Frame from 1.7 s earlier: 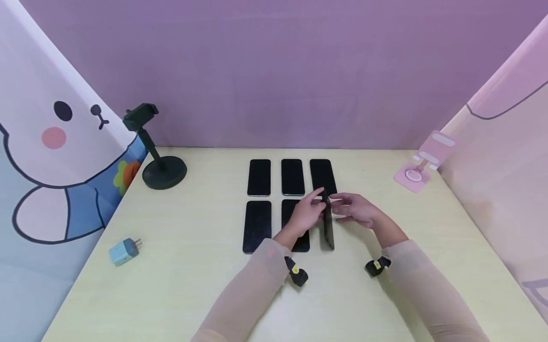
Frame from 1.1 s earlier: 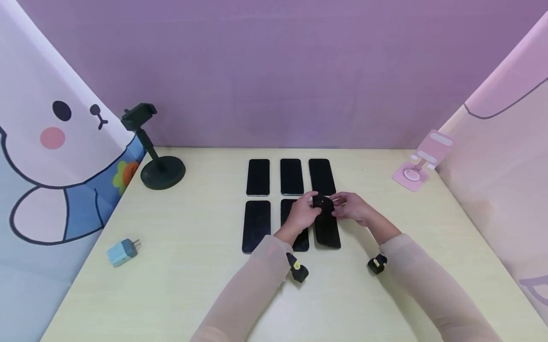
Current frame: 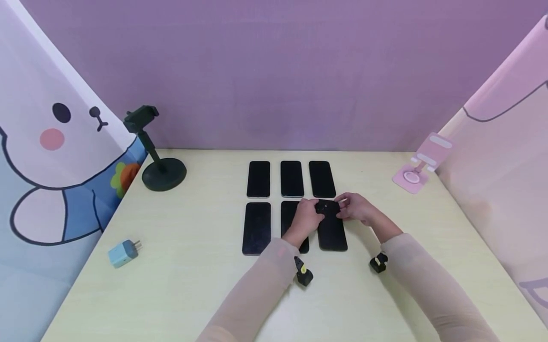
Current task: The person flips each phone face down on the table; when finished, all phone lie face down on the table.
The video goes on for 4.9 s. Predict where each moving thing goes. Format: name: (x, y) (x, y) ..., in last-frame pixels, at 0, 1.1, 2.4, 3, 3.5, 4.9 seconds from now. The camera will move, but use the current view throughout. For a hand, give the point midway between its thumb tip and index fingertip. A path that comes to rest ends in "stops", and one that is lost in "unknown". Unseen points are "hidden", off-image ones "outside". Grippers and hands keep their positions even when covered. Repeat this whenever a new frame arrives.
left hand: (320, 207) (290, 200) (282, 210) (291, 207) (294, 199) (286, 199)
right hand: (335, 210) (316, 200) (304, 210) (303, 201) (300, 199) (291, 210)

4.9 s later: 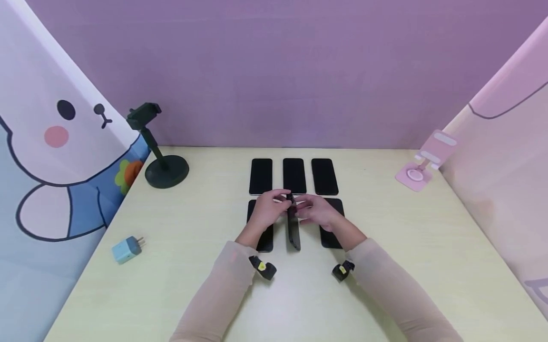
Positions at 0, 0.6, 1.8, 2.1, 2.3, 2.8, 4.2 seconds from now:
left hand: (289, 197) (285, 204) (284, 207) (266, 200) (249, 202) (247, 209) (257, 198)
right hand: (293, 208) (299, 209) (301, 208) (288, 204) (277, 208) (268, 210) (267, 196)

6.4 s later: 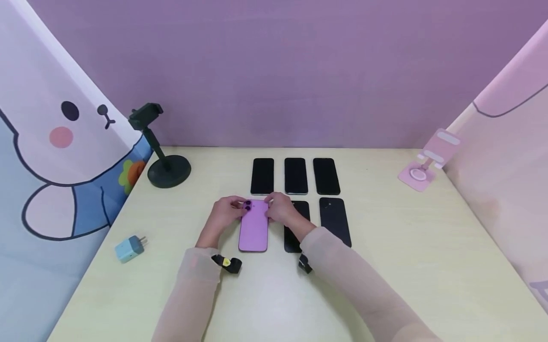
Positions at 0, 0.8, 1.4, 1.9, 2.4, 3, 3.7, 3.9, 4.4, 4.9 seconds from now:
left hand: (244, 207) (246, 189) (252, 181) (251, 184) (251, 184) (259, 177) (258, 174) (257, 174) (254, 174) (247, 179)
right hand: (264, 209) (268, 188) (267, 181) (270, 182) (268, 177) (263, 171) (261, 172) (260, 172) (259, 181) (263, 186)

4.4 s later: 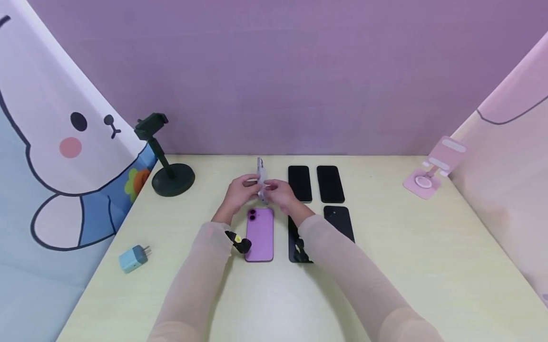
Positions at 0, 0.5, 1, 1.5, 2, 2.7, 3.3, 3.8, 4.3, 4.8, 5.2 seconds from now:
left hand: (258, 181) (251, 186) (250, 192) (250, 193) (250, 194) (280, 188) (290, 192) (289, 193) (290, 193) (296, 188) (299, 182)
right hand: (262, 188) (266, 193) (268, 193) (267, 193) (268, 193) (301, 186) (306, 190) (307, 190) (307, 187) (305, 179) (303, 179)

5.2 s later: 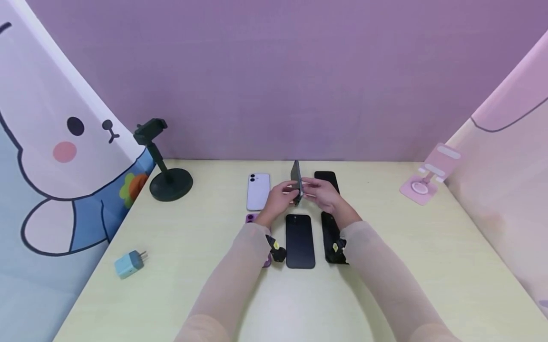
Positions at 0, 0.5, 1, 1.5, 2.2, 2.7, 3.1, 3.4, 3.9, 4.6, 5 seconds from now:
left hand: (297, 187) (296, 186) (296, 184) (290, 188) (286, 194) (286, 196) (286, 196) (285, 198) (310, 195) (321, 199) (320, 199)
right hand: (301, 184) (299, 185) (299, 188) (295, 193) (298, 196) (300, 197) (300, 197) (300, 197) (331, 189) (337, 197) (338, 198)

